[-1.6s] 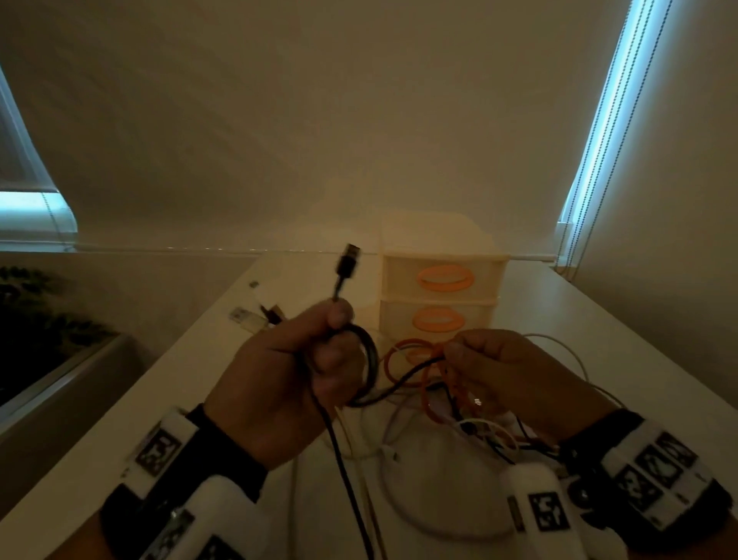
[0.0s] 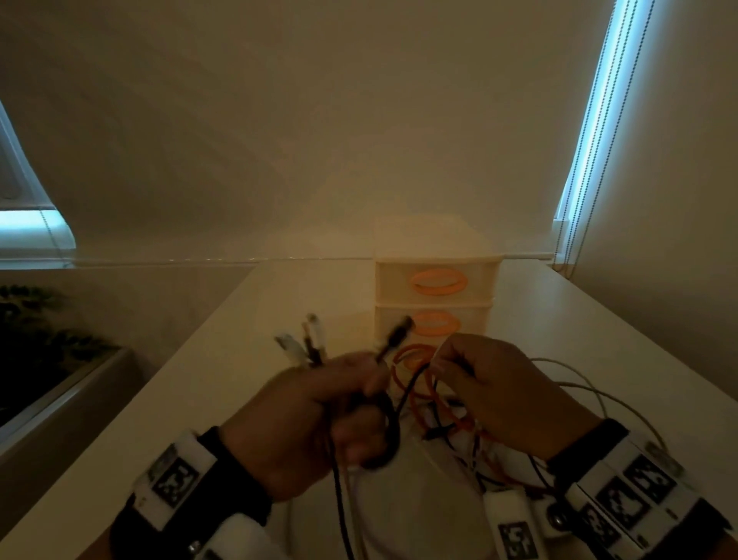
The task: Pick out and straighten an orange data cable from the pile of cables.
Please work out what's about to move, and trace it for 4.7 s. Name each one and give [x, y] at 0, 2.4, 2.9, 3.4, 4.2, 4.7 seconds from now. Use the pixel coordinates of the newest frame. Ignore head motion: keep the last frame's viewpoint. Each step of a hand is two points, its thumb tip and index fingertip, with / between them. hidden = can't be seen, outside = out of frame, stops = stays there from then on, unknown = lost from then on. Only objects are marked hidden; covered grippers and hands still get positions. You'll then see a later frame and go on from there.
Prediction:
bundle of black and white cables: [333, 453] hidden [312, 403] hidden hidden hidden
black USB cable: [393, 433] hidden [354, 451] hidden hidden hidden
tangle of orange, black and pale cables: [447, 416] [447, 453] stops

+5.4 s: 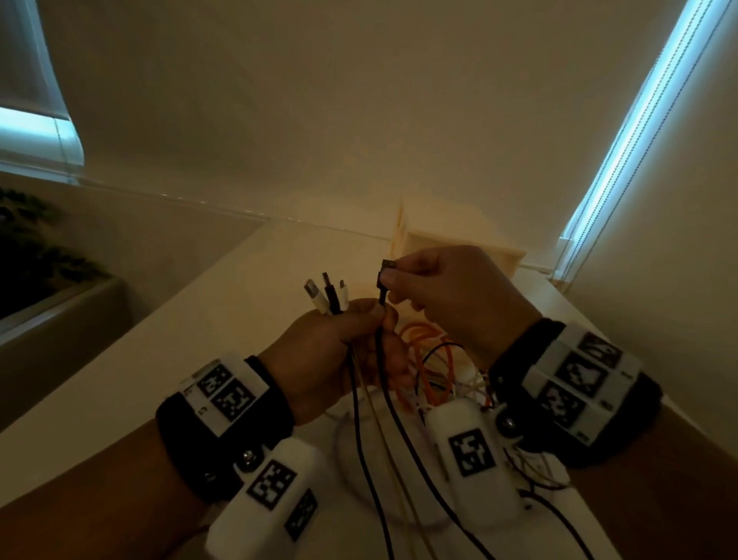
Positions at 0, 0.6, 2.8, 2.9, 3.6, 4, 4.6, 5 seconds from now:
bundle of black and white cables: [355, 375] [354, 376] [295, 367] [309, 383] [318, 406] [321, 402] [282, 371] [288, 384]
black USB cable: [400, 427] [386, 425] [401, 501] [380, 513] [352, 518] [351, 509] [336, 485] [333, 503]
left hand: [384, 311]/[398, 331] [380, 305]/[411, 349] [309, 251]/[291, 292] [335, 264]/[311, 309] [369, 278]/[335, 328] [369, 309]/[338, 333] [320, 246]/[287, 293] [326, 265]/[353, 310]
right hand: [382, 268]/[382, 285] [340, 276]/[347, 295] unknown

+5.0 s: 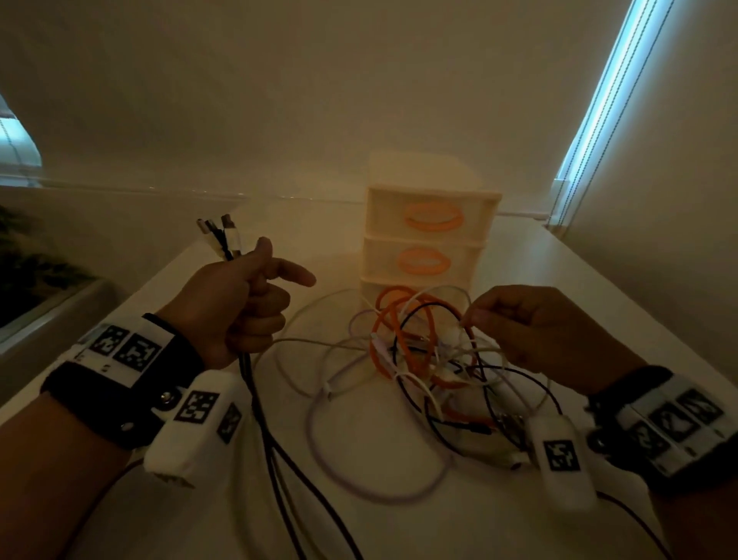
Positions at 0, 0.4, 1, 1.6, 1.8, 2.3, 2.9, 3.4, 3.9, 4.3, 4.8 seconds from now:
bundle of black and white cables: [246, 367] [251, 374] [258, 364] [267, 370] [281, 388] [283, 346] [273, 371] [294, 345] [280, 338] [249, 323] [283, 340]
thin white cable: hidden [474, 347] [524, 292] [356, 266] [339, 284] [357, 295] [374, 295] [328, 309] [351, 320] [320, 307] [340, 322]
tangle of orange, black and pale cables: [436, 367] [436, 367] [436, 367] [436, 367] [436, 367] [436, 367] [407, 342] [402, 298] [412, 333] [403, 329] [395, 339]
left hand: [271, 234]/[311, 280] [279, 241]/[314, 271] [267, 234]/[308, 267] [288, 234]/[340, 270] [330, 262]/[341, 310] [276, 235]/[320, 252] [313, 258]/[292, 294] [283, 238]/[300, 260] [267, 231]/[263, 256] [215, 209]/[215, 230] [272, 219]/[263, 242]
right hand: [475, 313]/[465, 327] [469, 352]/[477, 362] [509, 277]/[508, 290] [375, 264]/[378, 268] [347, 283]/[350, 286] [386, 306]/[379, 327] [405, 280]/[414, 294] [361, 327]/[341, 319] [407, 368]/[392, 312] [427, 331]/[425, 262] [381, 345]/[376, 333]

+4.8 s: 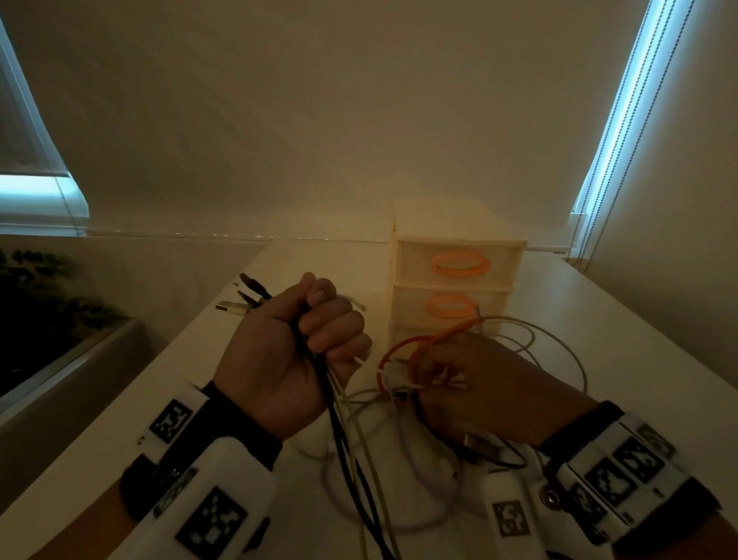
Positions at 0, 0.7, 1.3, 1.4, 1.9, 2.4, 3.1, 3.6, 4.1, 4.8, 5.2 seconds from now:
bundle of black and white cables: [330, 393] [218, 346] [274, 356] [259, 360] [342, 389] [330, 391] [336, 400] [339, 398] [288, 363] [272, 352] [274, 358]
thin white cable: [381, 372] [348, 319] [357, 351] [350, 342] [382, 339] [398, 374] [393, 369] [382, 372] [375, 330] [378, 309] [376, 312]
tangle of orange, black and pale cables: [432, 387] [457, 380] [466, 353] [463, 382] [501, 364] [458, 404] [441, 377] [434, 381] [439, 383] [459, 368] [470, 372]
left hand: [317, 276]/[313, 301] [192, 258]/[172, 272] [259, 249]/[247, 265] [252, 246]/[238, 262] [342, 291]/[346, 326] [316, 291]/[316, 315] [339, 284]/[336, 308] [338, 281]/[332, 305] [267, 265]/[259, 281] [244, 259]/[239, 273] [244, 261]/[242, 279]
right hand: [419, 393]/[413, 380] [453, 332]/[473, 345] [398, 405]/[390, 409] [417, 372]/[414, 396] [392, 356]/[387, 372] [464, 384]/[454, 391] [436, 386]/[427, 342] [411, 401]/[417, 383] [432, 339]/[444, 349] [451, 302]/[479, 327] [455, 307]/[482, 326]

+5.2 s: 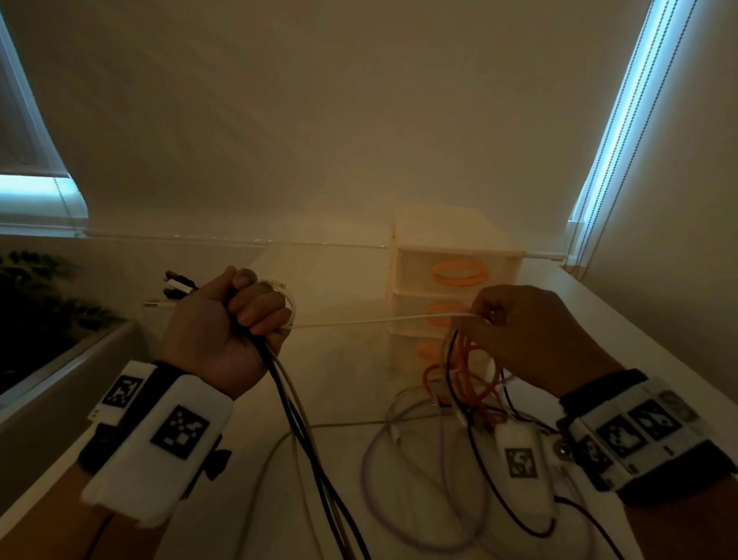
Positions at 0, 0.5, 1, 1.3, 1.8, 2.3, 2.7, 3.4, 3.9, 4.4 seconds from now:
bundle of black and white cables: [272, 365] [278, 374] [270, 368] [260, 361] [260, 366] [258, 369] [238, 362] [231, 364] [227, 365] [242, 372]
thin white cable: [375, 320] [378, 335] [377, 320] [375, 313] [382, 327] [378, 335] [379, 324] [374, 321] [372, 308] [364, 319]
tangle of orange, black and pale cables: [467, 381] [472, 383] [468, 383] [476, 382] [470, 383] [476, 390] [480, 387] [494, 392] [481, 379] [452, 386]
left hand: [244, 268]/[241, 286] [247, 273]/[251, 292] [238, 268]/[236, 285] [223, 263]/[221, 281] [230, 269]/[231, 287] [229, 266]/[230, 287] [208, 267]/[204, 285] [200, 273]/[203, 289] [189, 277]/[194, 291] [213, 279]/[221, 295]
right hand: [453, 316]/[479, 336] [460, 336]/[488, 351] [469, 335]/[493, 336] [465, 310]/[490, 338] [471, 305]/[491, 350] [465, 327]/[462, 328] [489, 307]/[488, 320] [495, 312]/[489, 334] [485, 305]/[493, 310] [453, 344]/[478, 323]

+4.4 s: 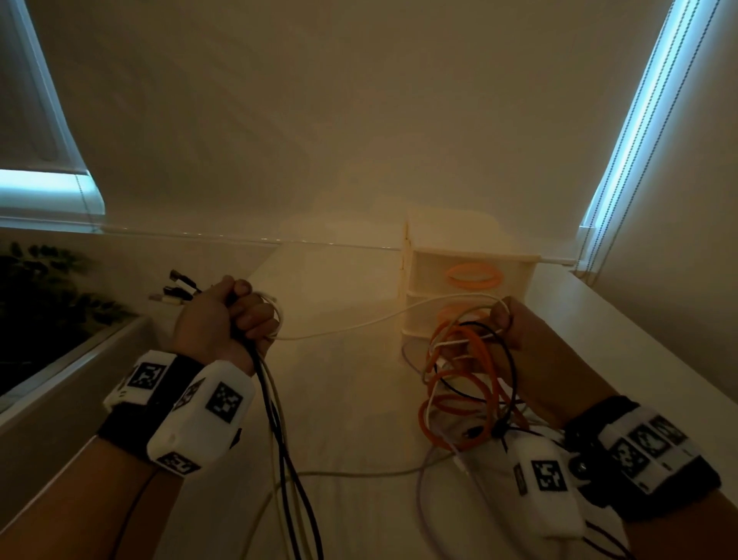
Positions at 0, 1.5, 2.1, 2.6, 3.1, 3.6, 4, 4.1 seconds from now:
bundle of black and white cables: [259, 367] [276, 380] [325, 378] [357, 404] [315, 379] [326, 392] [334, 401] [329, 398]
thin white cable: [381, 319] [398, 364] [380, 363] [388, 358] [399, 378] [396, 405] [399, 407] [401, 396]
tangle of orange, black and pale cables: [467, 387] [466, 412] [493, 369] [493, 369] [463, 406] [455, 410] stops
left hand: [232, 276]/[242, 291] [258, 285]/[270, 304] [298, 273]/[306, 296] [375, 308]/[384, 346] [291, 278]/[297, 299] [318, 287]/[319, 312] [339, 297]/[338, 325] [333, 294]/[333, 323]
right hand: [470, 345]/[492, 325] [464, 336]/[492, 347] [371, 387]/[363, 349] [408, 336]/[405, 358] [498, 334]/[508, 325] [457, 376]/[447, 343] [455, 355]/[437, 339] [461, 344]/[441, 333]

